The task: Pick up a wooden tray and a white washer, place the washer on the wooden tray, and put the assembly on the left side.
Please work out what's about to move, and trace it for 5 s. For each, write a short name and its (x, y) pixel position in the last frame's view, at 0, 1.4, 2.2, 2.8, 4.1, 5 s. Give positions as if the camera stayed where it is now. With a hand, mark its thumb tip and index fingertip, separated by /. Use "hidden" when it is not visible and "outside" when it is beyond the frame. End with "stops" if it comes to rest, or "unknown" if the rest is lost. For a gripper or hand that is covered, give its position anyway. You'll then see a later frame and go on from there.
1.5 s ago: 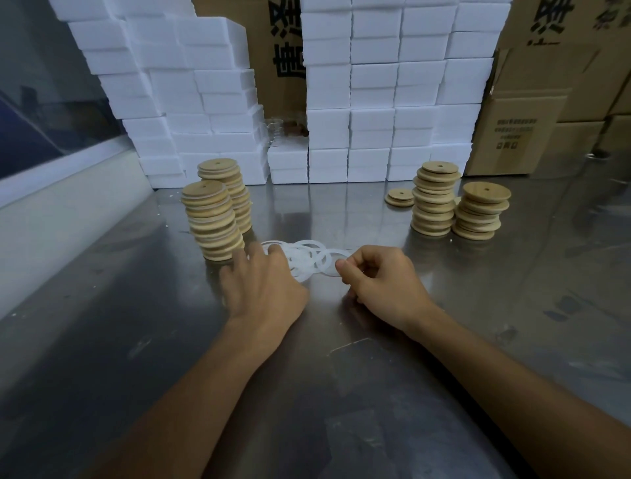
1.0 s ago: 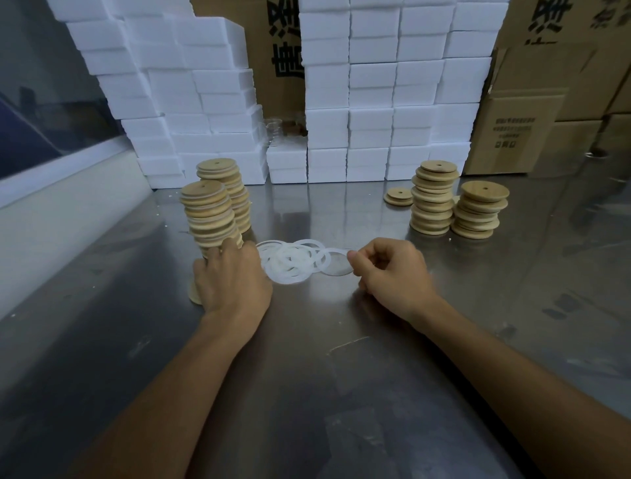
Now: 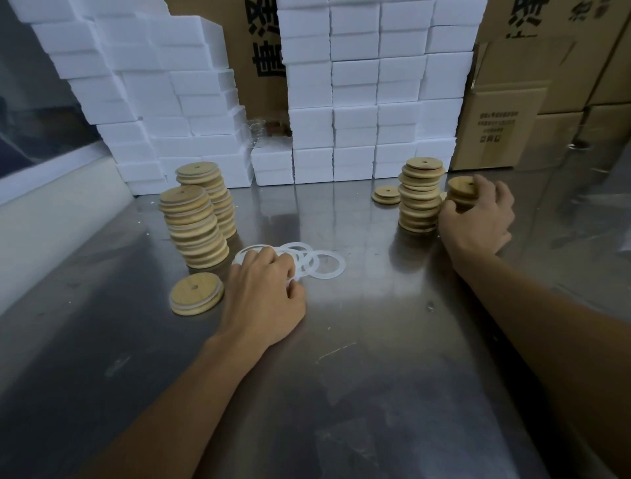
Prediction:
round wooden disc with center hole: (467, 188) (351, 250) (355, 249) (344, 252) (333, 260) (325, 271)
white ring washer: (325, 265) (325, 265) (333, 276) (311, 265) (328, 259) (325, 268)
left hand: (293, 279)/(288, 277) (302, 271)/(294, 272) (327, 279)/(339, 275) (301, 265)/(302, 274) (308, 249)/(311, 250) (309, 249)/(313, 250)
right hand: (452, 202)/(475, 176) (345, 237)/(355, 226) (353, 232)/(357, 221) (354, 238)/(343, 226) (341, 247)/(336, 237) (339, 246)/(339, 249)

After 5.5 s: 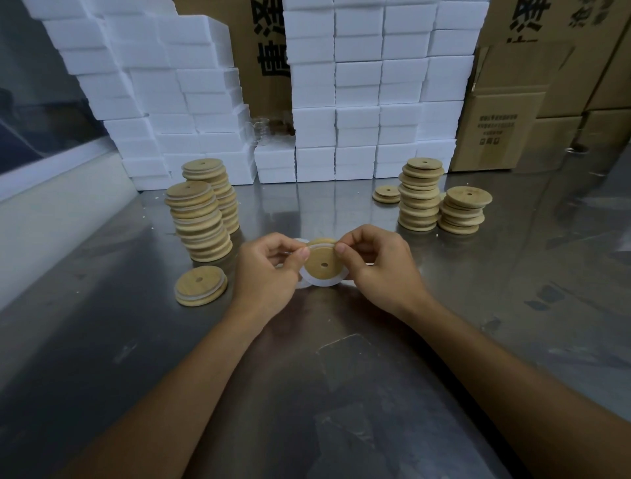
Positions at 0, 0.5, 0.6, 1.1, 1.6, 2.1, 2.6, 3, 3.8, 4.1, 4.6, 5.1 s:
white ring washer: (323, 265) (322, 265) (318, 268) (316, 267) (318, 257) (318, 266) (323, 263) (318, 258) (321, 262) (319, 261) (313, 255) (330, 256)
left hand: (305, 249)/(308, 249) (303, 256)/(300, 240) (313, 261)/(309, 248) (335, 260)/(313, 281) (333, 244)/(329, 264) (333, 250)/(328, 272) (326, 242)/(311, 283) (319, 237)/(308, 275) (333, 247)/(319, 262) (329, 242)/(314, 262) (322, 236)/(319, 254) (318, 245)/(316, 241)
right hand: (338, 245)/(338, 250) (340, 249)/(337, 250) (336, 252)/(332, 251) (325, 245)/(328, 256) (334, 232)/(327, 247) (334, 241)/(334, 248) (334, 235)/(329, 252) (331, 233)/(316, 252) (339, 243)/(336, 247) (335, 239)/(332, 253) (333, 244)/(331, 251) (337, 240)/(339, 241)

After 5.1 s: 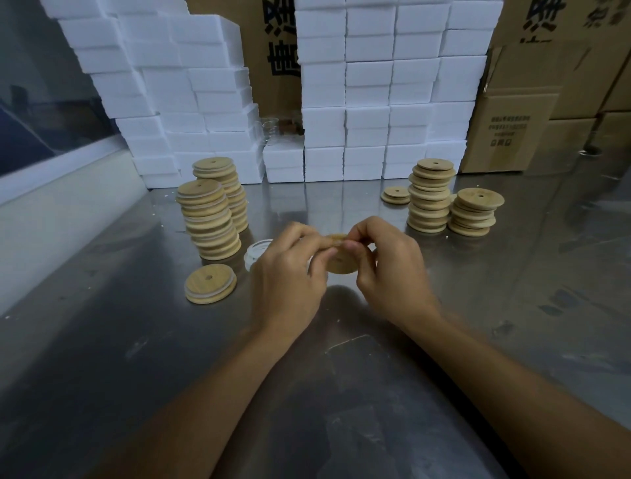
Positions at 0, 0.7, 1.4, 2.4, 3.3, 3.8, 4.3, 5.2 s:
round wooden disc with center hole: (340, 255) (338, 242) (342, 249) (327, 233) (256, 242) (198, 268) (211, 271) (213, 270)
white ring washer: (340, 257) (339, 241) (342, 251) (327, 234) (256, 245) (198, 270) (211, 273) (213, 272)
left hand: (328, 245)/(327, 241) (311, 243)/(312, 244) (323, 246)/(325, 241) (303, 240)/(307, 239) (245, 223)/(237, 232) (189, 257)/(178, 268) (196, 267)/(191, 280) (252, 234)/(238, 255)
right hand: (348, 241)/(350, 242) (332, 242)/(348, 220) (344, 252)/(343, 238) (340, 242)/(353, 231) (356, 242)/(356, 244) (353, 244)/(352, 247) (352, 244)/(351, 246) (465, 219)/(489, 209)

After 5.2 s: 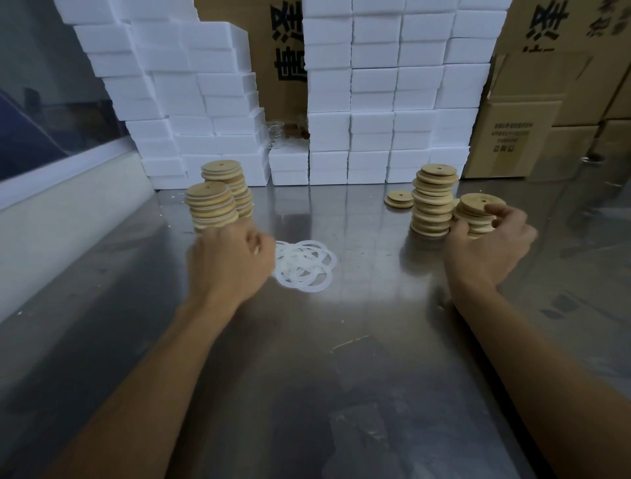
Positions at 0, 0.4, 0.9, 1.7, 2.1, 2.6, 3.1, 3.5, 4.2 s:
round wooden disc with center hole: (482, 204) (480, 204) (476, 202) (479, 211) (404, 235) (368, 239) (348, 254) (347, 260) (331, 267)
white ring washer: hidden hidden hidden hidden (333, 249) (327, 249) (342, 261) (345, 259) (330, 265)
left hand: (259, 236)/(246, 256) (326, 284)/(308, 281) (318, 279)/(305, 288) (317, 275)/(310, 281) (340, 268)/(334, 275) (317, 243)/(338, 255) (335, 246)/(345, 263) (332, 248)/(335, 266) (311, 249)/(316, 253)
right hand: (468, 224)/(491, 214) (462, 223)/(494, 194) (464, 212)/(481, 200) (484, 208)/(478, 222) (404, 226)/(415, 210) (378, 236)/(368, 218) (334, 238)/(340, 229) (351, 241)/(345, 237) (342, 249)/(342, 249)

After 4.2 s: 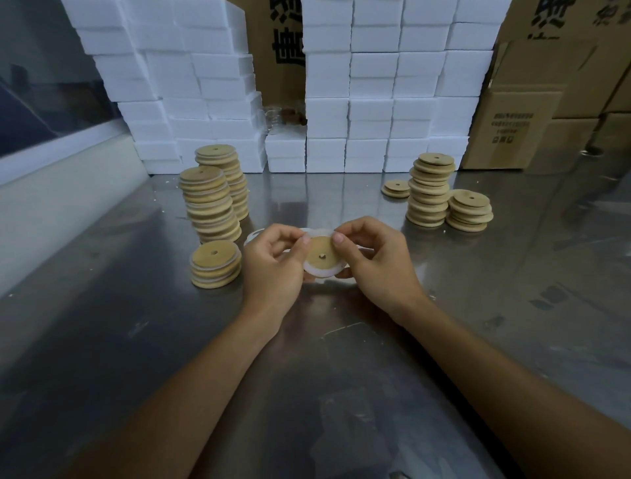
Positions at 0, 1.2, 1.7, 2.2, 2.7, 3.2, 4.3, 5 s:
round wooden disc with center hole: (323, 254) (317, 260) (313, 265) (314, 256) (316, 251) (319, 259) stops
white ring washer: (323, 253) (317, 263) (314, 271) (320, 255) (321, 253) (319, 261) stops
left hand: (305, 236)/(309, 240) (290, 250)/(290, 256) (327, 262)/(299, 271) (319, 238)/(296, 278) (319, 240)/(297, 272) (312, 245)/(308, 243) (315, 252)/(311, 248) (318, 256)/(310, 253)
right hand: (336, 237)/(336, 237) (330, 248)/(333, 248) (327, 252)/(322, 248) (331, 235)/(332, 247) (335, 238)/(338, 244) (335, 244)/(338, 248) (334, 245)/(337, 250) (341, 245)/(342, 249)

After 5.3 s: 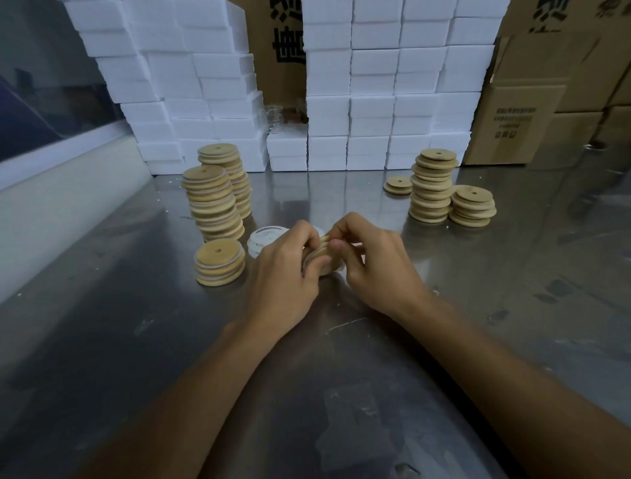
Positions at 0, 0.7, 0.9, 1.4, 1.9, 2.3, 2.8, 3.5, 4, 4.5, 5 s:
round wooden disc with center hole: (323, 256) (330, 259) (327, 257) (328, 260) (327, 259) (326, 258) (324, 256) (325, 255) (325, 263) (321, 253) (322, 233)
white ring washer: (323, 259) (330, 259) (327, 258) (327, 259) (327, 260) (326, 260) (324, 258) (325, 257) (323, 256) (321, 255) (322, 233)
left hand: (327, 252)/(315, 251) (326, 257)/(312, 255) (320, 256)/(310, 251) (326, 253)/(318, 252) (323, 254)/(315, 250) (320, 255)/(318, 248) (314, 244)/(312, 246) (313, 246)/(314, 245) (313, 249)/(315, 248) (294, 252)/(298, 253) (297, 239)/(303, 245)
right hand: (335, 241)/(334, 240) (339, 235)/(342, 240) (338, 238)/(342, 244) (328, 240)/(330, 244) (332, 238)/(336, 240) (338, 239)/(341, 243) (336, 245)/(336, 244) (327, 248)/(340, 245) (322, 251)/(330, 246) (325, 255)/(341, 243) (337, 232)/(347, 229)

